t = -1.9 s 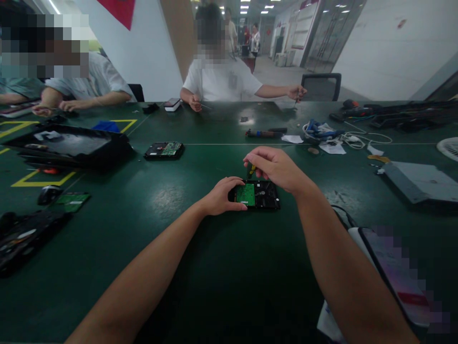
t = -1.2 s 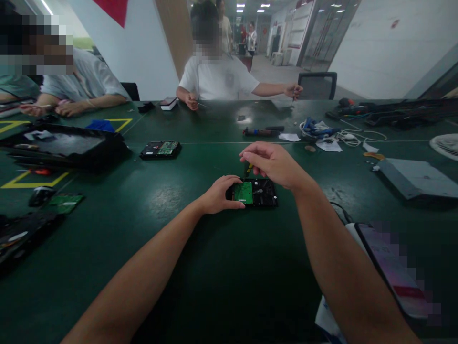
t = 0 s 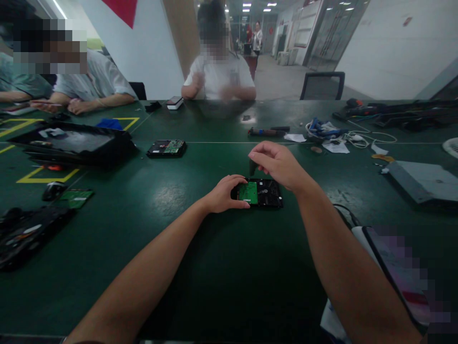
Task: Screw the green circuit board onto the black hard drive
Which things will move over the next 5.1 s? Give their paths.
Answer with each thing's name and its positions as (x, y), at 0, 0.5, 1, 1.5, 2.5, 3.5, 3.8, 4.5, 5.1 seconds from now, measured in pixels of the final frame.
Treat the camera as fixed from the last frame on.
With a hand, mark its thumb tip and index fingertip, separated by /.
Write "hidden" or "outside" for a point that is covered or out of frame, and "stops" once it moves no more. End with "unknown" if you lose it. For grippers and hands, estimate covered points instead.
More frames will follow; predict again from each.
right hand: (249, 154)/(251, 158) (251, 151)/(243, 152) (251, 150)/(246, 157) (250, 154)/(253, 159) (251, 149)/(245, 157) (248, 153)/(250, 159) stops

